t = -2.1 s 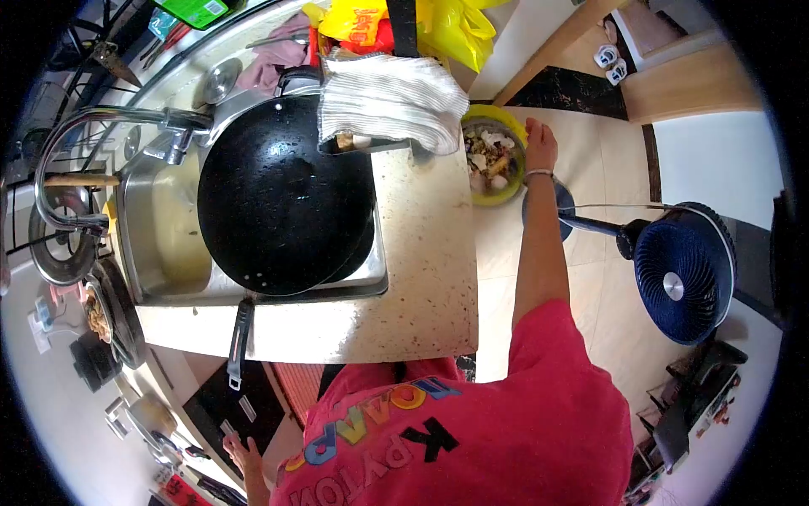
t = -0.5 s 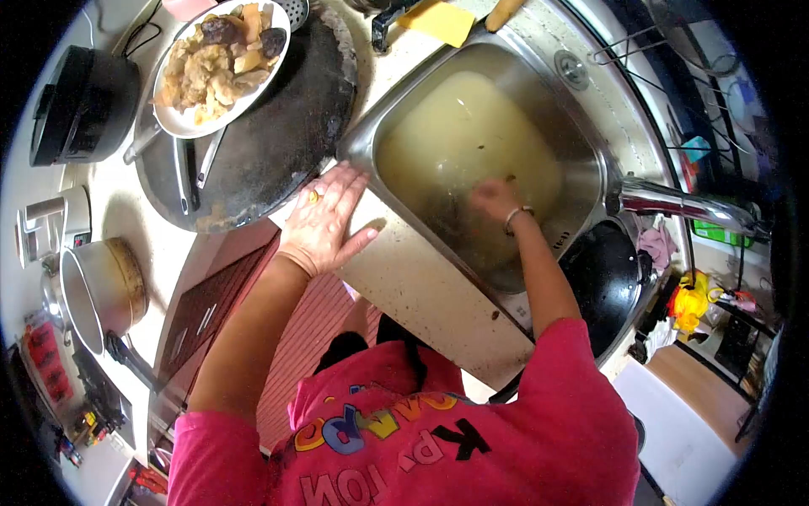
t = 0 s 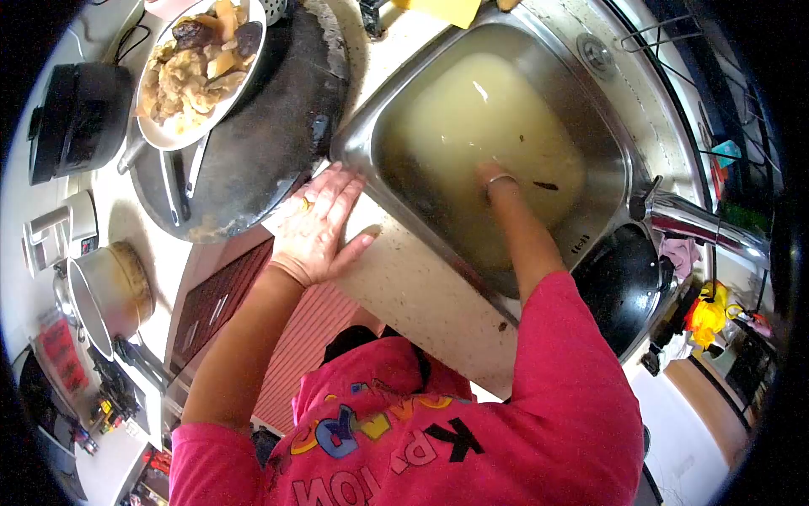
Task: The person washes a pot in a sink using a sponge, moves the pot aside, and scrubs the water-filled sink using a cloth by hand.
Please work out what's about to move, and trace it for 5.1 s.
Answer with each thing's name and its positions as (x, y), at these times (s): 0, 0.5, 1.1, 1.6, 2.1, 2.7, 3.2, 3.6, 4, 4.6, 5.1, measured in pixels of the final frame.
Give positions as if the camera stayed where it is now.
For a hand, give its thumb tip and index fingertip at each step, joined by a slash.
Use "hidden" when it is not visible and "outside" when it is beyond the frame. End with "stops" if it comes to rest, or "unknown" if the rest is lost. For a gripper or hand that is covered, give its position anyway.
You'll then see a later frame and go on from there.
grey dishcloth: hidden hidden (428, 132) (459, 119) (492, 112) (517, 127) (526, 151) (530, 164) (530, 176) (522, 186) (516, 191)

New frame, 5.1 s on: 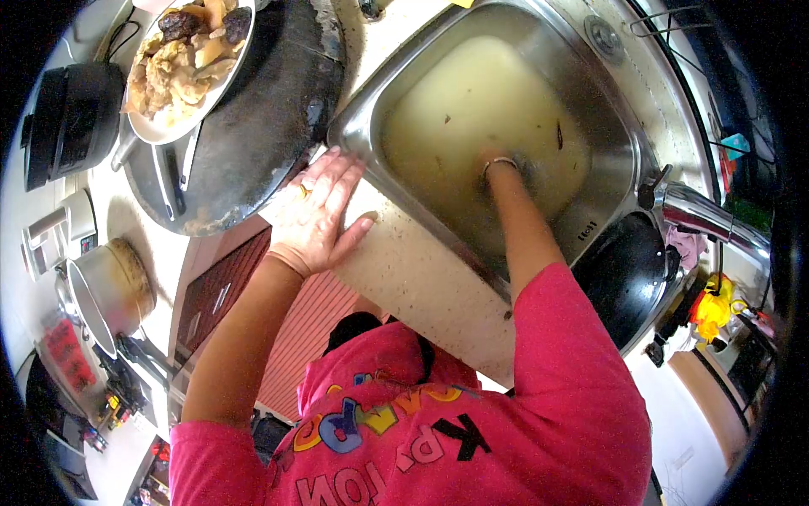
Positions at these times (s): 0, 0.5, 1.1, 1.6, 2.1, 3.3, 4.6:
grey dishcloth: (521, 175) (515, 170) (489, 169) (470, 169) (468, 166) (470, 156) (460, 129)

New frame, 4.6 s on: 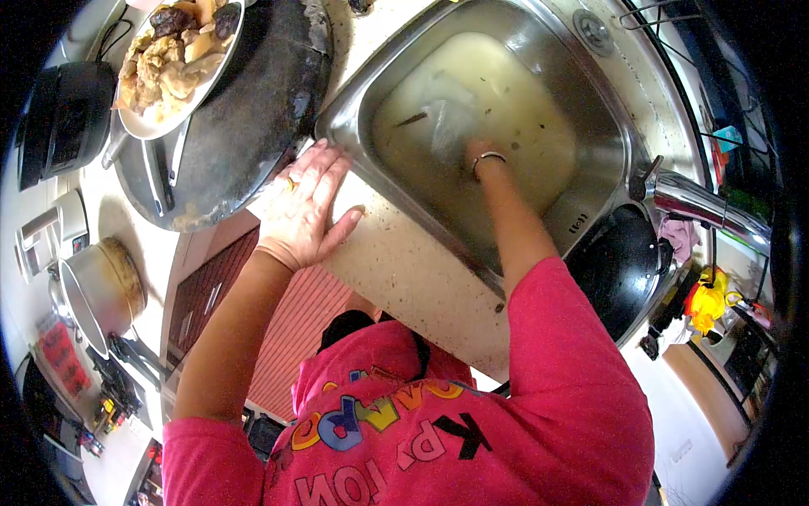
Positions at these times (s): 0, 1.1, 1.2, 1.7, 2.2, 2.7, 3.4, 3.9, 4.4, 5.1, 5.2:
grey dishcloth: (450, 124) (463, 108) (466, 108) (476, 109) (488, 113) (492, 120) (497, 126) (500, 129) stops
right hand: (471, 147)/(472, 143) (474, 134)/(479, 128) (471, 144)/(475, 140) (475, 159)/(476, 153) (476, 170)/(478, 164) (473, 160)/(477, 154) (474, 166)/(475, 155) (476, 163)/(476, 147) stops

